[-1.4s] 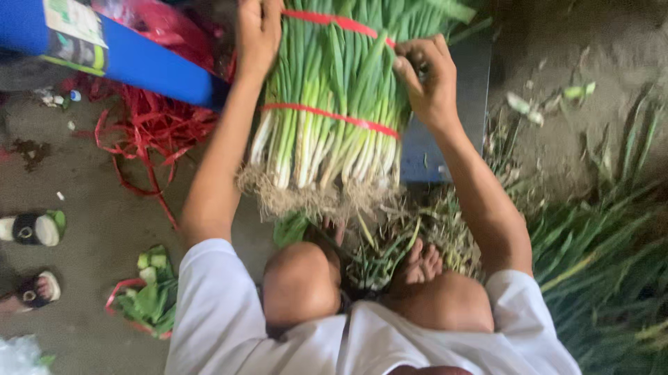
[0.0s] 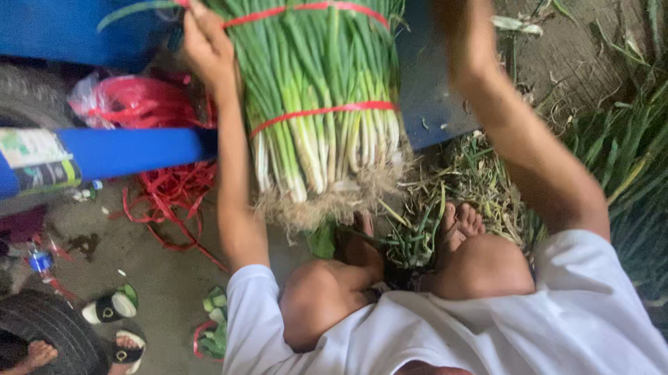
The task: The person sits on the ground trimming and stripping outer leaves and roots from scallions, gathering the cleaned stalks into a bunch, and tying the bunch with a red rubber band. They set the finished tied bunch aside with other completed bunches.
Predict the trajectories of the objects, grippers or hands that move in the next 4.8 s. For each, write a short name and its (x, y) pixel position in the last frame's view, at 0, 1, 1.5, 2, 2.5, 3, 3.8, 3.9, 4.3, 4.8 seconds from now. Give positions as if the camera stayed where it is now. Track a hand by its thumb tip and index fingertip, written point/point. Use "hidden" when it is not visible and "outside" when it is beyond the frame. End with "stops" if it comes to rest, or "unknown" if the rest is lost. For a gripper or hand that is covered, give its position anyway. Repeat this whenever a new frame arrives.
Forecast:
large bunch of scallions: (318, 89) (363, 72) (341, 39) (342, 28) (346, 35) (361, 37) (394, 72) (390, 73) (396, 73) (394, 67)
red plastic tie string: (303, 8) (360, 5) outside outside outside outside outside outside (456, 2) (457, 2)
left hand: (201, 3)/(210, 9) outside outside (378, 38)/outside (441, 46)/outside (439, 32)/outside outside outside (434, 1)/outside outside
right hand: outside (366, 103)/(349, 63) (309, 8)/outside outside outside outside (461, 3)/outside (460, 16)/outside (460, 25)/(461, 10) (462, 25)/(461, 13)

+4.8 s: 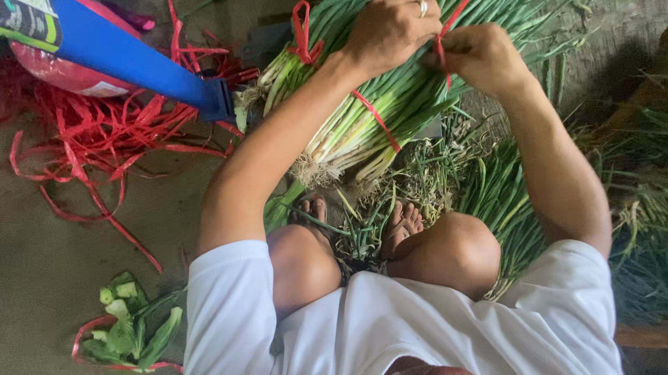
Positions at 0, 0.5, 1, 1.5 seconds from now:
large bunch of scallions: (381, 78) (385, 71) (377, 55) (382, 59)
red plastic tie string: (439, 42) (452, 43) (433, 15) (451, 13)
left hand: (432, 36)/(430, 34) (431, 31)/(429, 30) (410, 23)/outside (280, 84)/(263, 53)
right hand: (436, 61)/(436, 52) (468, 52)/(470, 71) outside/(450, 9) (326, 43)/(327, 32)

